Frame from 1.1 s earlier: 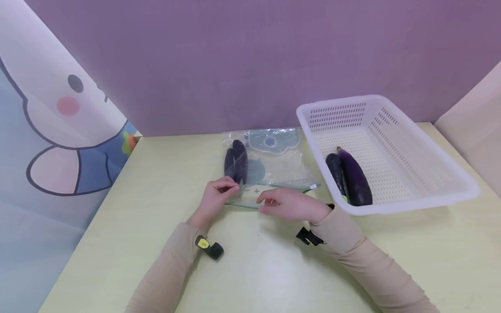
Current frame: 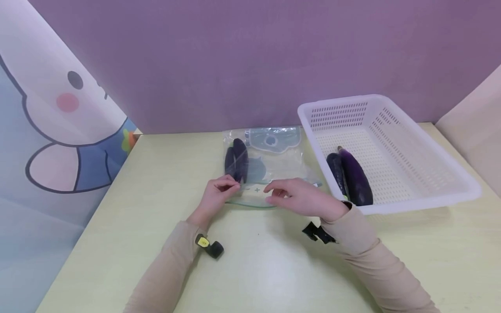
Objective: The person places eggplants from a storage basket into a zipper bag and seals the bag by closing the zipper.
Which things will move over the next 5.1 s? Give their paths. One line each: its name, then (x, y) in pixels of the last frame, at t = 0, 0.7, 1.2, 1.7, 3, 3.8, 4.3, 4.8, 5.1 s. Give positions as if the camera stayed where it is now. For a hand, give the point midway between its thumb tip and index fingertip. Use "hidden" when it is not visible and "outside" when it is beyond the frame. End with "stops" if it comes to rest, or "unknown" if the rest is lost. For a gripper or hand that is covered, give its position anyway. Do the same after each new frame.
right hand: (265, 197) (284, 181) (305, 162) (336, 144) (348, 151) (353, 158) (352, 165) (351, 172) (351, 172)

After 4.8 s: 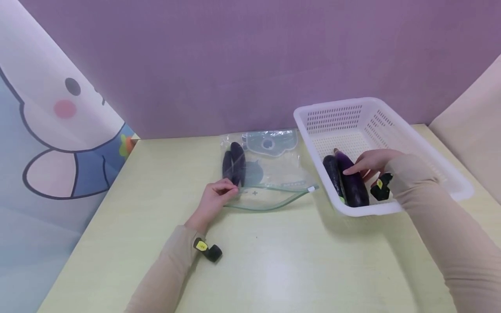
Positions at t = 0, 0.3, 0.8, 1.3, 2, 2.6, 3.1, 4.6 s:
large purple eggplant: (352, 179) (352, 179) (352, 180) (353, 179) (355, 172) (357, 160) (356, 156) (356, 144)
right hand: (347, 173) (348, 174) (346, 176) (346, 175) (348, 165) (351, 154) (349, 148) (351, 133)

